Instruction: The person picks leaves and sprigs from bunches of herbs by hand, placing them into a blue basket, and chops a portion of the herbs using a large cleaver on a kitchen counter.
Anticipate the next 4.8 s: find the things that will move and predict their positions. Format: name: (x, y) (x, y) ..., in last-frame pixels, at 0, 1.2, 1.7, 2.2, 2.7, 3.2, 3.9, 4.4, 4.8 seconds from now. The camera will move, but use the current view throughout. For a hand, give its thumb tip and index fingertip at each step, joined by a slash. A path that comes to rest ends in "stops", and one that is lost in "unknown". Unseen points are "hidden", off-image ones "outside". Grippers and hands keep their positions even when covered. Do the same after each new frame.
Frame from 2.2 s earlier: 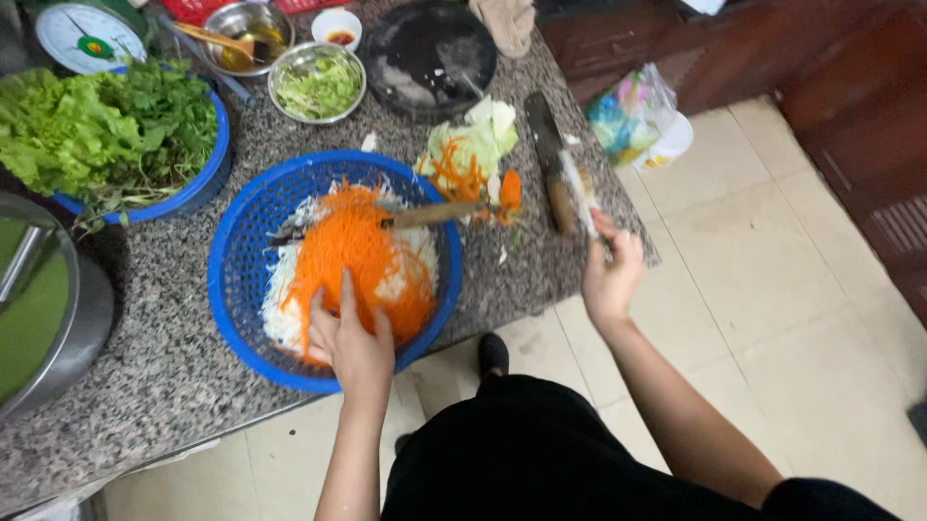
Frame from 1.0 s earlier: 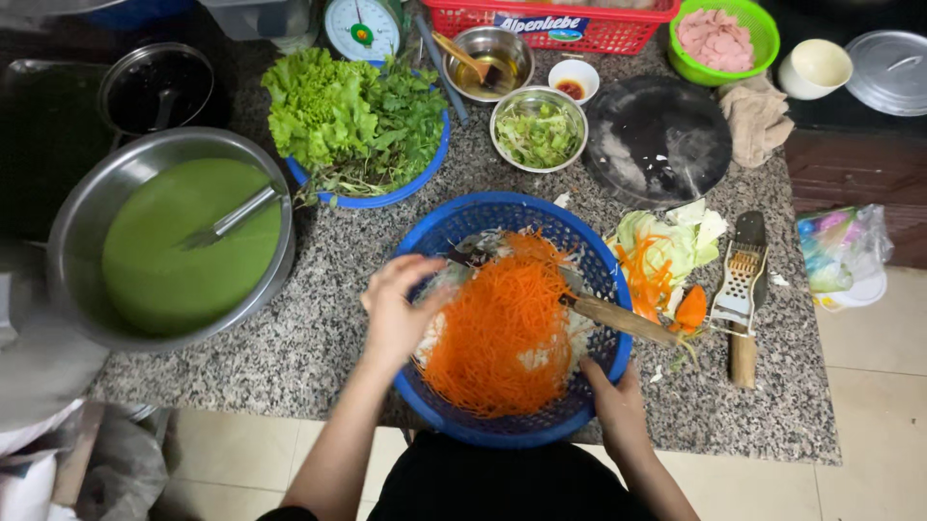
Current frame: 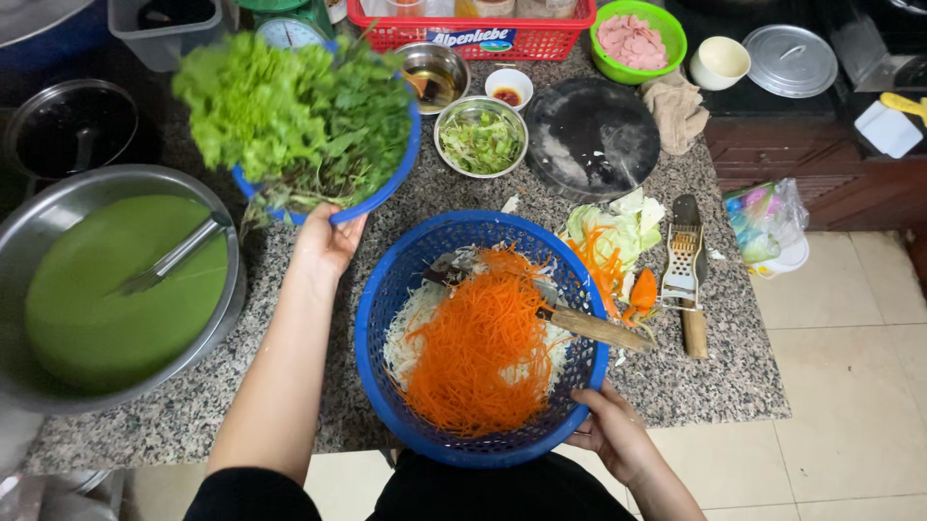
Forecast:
large blue basket of shredded carrot and cabbage: (481, 337) (337, 209) stops
small light-blue plastic basket: (327, 145) (580, 262) (564, 317) (556, 332) stops
bunch of green lettuce: (253, 104) (570, 183) (571, 276) (573, 294) (586, 285) (559, 261) (559, 227) (555, 207) (550, 191)
bunch of dark green herbs: (352, 130) (660, 299) (607, 360) (631, 372) stops
left hand: (333, 205)/(337, 209) (496, 333)/(497, 324) (512, 381)/(515, 368) (537, 375)/(478, 292) (551, 309)/(557, 243) (524, 267)/(529, 238) (515, 233)/(522, 233) (516, 219)/(523, 215) (503, 212)/(513, 213)
right hand: (579, 396)/(572, 381) (672, 378)/(662, 357) (750, 383)/(751, 363) (681, 354)/(681, 340) (689, 368)/(685, 353) (681, 364)/(670, 347) (640, 313)/(668, 300) (628, 278)/(637, 277) (658, 242)/(661, 240)

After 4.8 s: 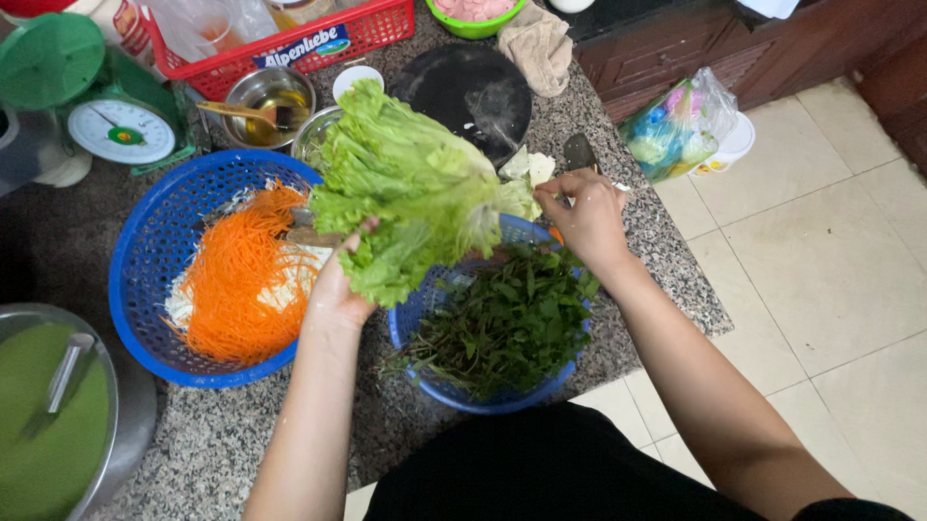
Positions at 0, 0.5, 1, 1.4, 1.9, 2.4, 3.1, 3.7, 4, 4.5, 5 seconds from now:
small light-blue plastic basket: (488, 314) (488, 314) (488, 314) (488, 314) (468, 301) (485, 279) (470, 255) (418, 210) (392, 180) (452, 232) (436, 180)
bunch of green lettuce: (403, 188) (472, 176) (485, 86) (465, 116) (477, 111) stops
bunch of dark green herbs: (500, 321) (500, 321) (500, 321) (500, 321) (496, 308) (511, 270) (528, 219) (566, 209) (558, 249) (476, 323) (497, 308)
left hand: (370, 222)/(388, 216) (433, 195)/(454, 191) (412, 274)/(416, 258) (361, 345)/(357, 328) (383, 294)/(372, 278) (404, 319)/(394, 304) (434, 350)/(419, 340) (383, 284)/(365, 284) (344, 261)/(330, 267) (375, 271)/(366, 283) (360, 270)/(346, 246)
right hand: (539, 199)/(545, 194) (526, 173)/(522, 139) (527, 89)/(528, 79) (493, 118)/(535, 98) (593, 276)/(610, 257) (571, 339)/(603, 318) (470, 268)/(504, 245) (523, 276)/(577, 237) (540, 323)/(561, 291) (512, 361)/(511, 290) (601, 254)/(610, 229)

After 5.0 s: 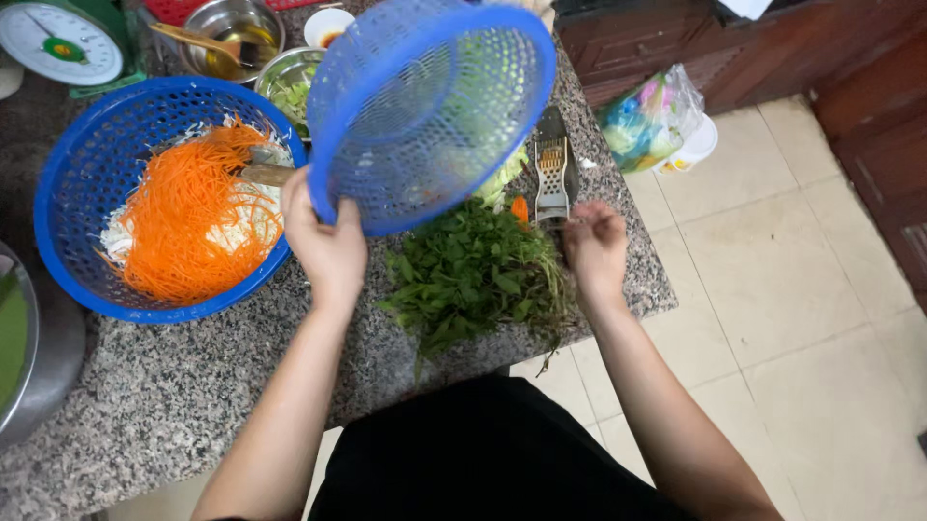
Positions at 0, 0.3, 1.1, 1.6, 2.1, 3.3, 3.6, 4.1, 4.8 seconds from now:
metal grater peeler: (550, 177) (550, 177) (550, 177) (550, 177) (550, 177) (550, 177) (556, 157) (558, 82) (542, 87)
small light-blue plastic basket: (430, 116) (416, 127) (225, 372) (264, 368) (324, 356) stops
left hand: (341, 205)/(331, 177) (350, 229)/(342, 217) (275, 447)/(271, 435) (318, 430)/(330, 421) (462, 379)/(462, 363) (475, 312)/(496, 267) (482, 326)/(506, 267) (500, 305)/(503, 265) (510, 282)/(516, 247)
right hand: (576, 223)/(587, 201) (512, 183)/(513, 125) (561, 229)/(558, 227) (578, 232)/(574, 230) (561, 266)/(563, 260) (572, 203)/(565, 177) (548, 216)/(554, 199) (590, 75)/(593, 73) (547, 193)/(543, 186)

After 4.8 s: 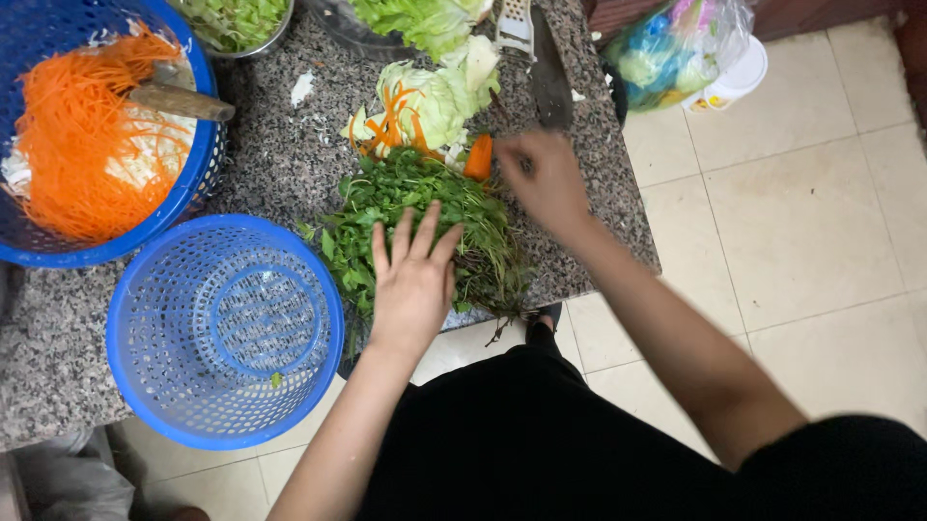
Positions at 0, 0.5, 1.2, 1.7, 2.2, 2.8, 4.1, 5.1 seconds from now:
bunch of dark green herbs: (420, 234) (426, 234) (431, 206) (428, 201) (436, 235) stops
left hand: (446, 265)/(456, 226) (440, 287)/(445, 258) (440, 297)/(455, 258) (436, 232)/(417, 198) (397, 226)/(393, 200) (412, 225)/(411, 197) (420, 209)/(411, 170) (394, 223)/(397, 209)
right hand: (507, 158)/(503, 150) (474, 243)/(512, 175) (467, 156)/(468, 153) (462, 155)/(480, 140) (438, 231)/(430, 216) (469, 219)/(481, 194) (440, 185)/(436, 171) (433, 205)/(432, 196)

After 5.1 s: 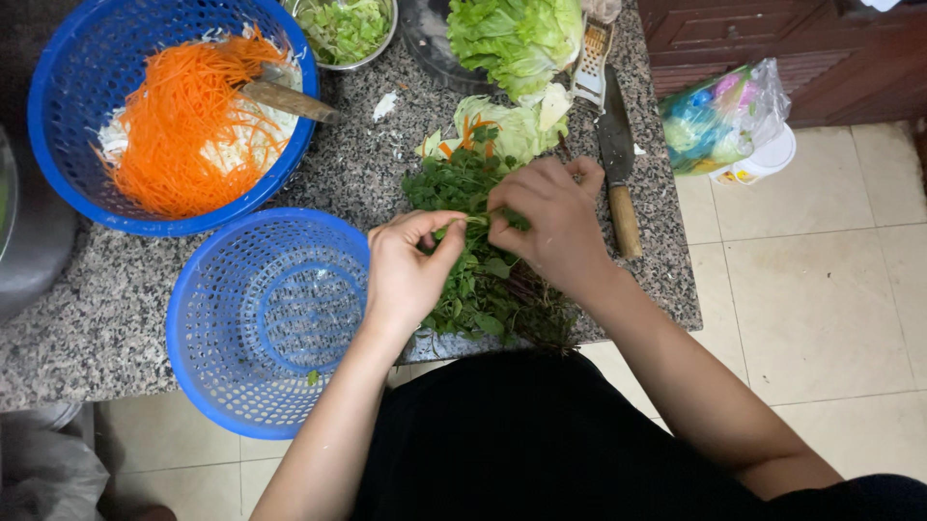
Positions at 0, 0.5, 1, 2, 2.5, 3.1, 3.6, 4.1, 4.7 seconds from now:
large cleaver with wooden handle: (617, 159) (617, 159) (617, 159) (655, 191) (668, 204) (608, 200) (622, 187) (627, 149) (761, 108)
long-stemmed cilantro sprigs: hidden hidden hidden hidden hidden hidden (515, 202) (505, 187) (549, 170)
left hand: (458, 228)/(461, 215) (326, 276)/(289, 256) (378, 248)/(332, 240) (498, 229)/(525, 221) (513, 238)/(527, 229) (483, 263)/(499, 255) (500, 265)/(512, 261) (505, 260)/(516, 242) (498, 275)/(517, 235)
right hand: (497, 216)/(499, 208) (527, 146)/(548, 97) (544, 223)/(545, 214) (618, 244)/(654, 207) (602, 244)/(604, 236) (555, 243)/(559, 219) (544, 216)/(550, 214) (560, 194)/(572, 186) (645, 148)/(664, 132)

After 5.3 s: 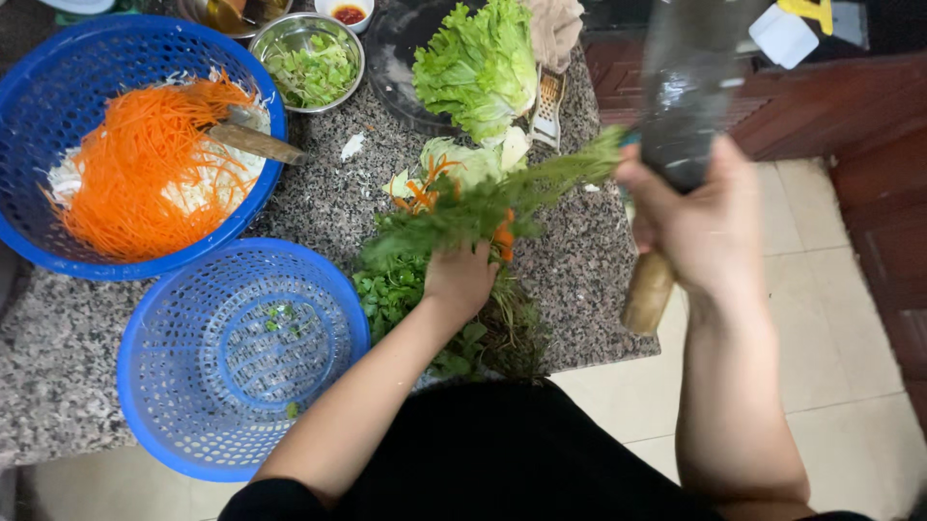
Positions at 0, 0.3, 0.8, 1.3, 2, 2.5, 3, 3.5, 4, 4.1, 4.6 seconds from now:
large cleaver with wooden handle: (684, 123) (745, 112) (576, 156) (530, 222) (501, 194) (495, 174) (527, 198) (496, 223) (499, 227) (491, 228) (478, 237)
long-stemmed cilantro sprigs: (507, 195) (557, 158) (486, 218) (453, 241) (452, 246) (446, 243) (354, 228) (250, 277) (177, 327) (180, 327) (207, 322)
left hand: (489, 269)/(477, 242) (509, 275)/(505, 274) (508, 248)/(504, 228) (467, 211)/(480, 215) (467, 217)/(472, 234) (436, 208)/(459, 213) (307, 183)/(327, 179) (172, 243)/(187, 231) (68, 301)/(77, 297) (75, 301)/(82, 295) (113, 289)/(133, 274)
right hand: (615, 172)/(627, 154) (674, 145)/(694, 101) (543, 202)/(551, 192) (534, 237)/(543, 195) (522, 203)/(508, 235) (507, 152)/(492, 198) (555, 183)/(496, 208) (522, 203)/(458, 242) (521, 207)/(461, 246) (515, 209)/(454, 250) (502, 219)/(445, 260)

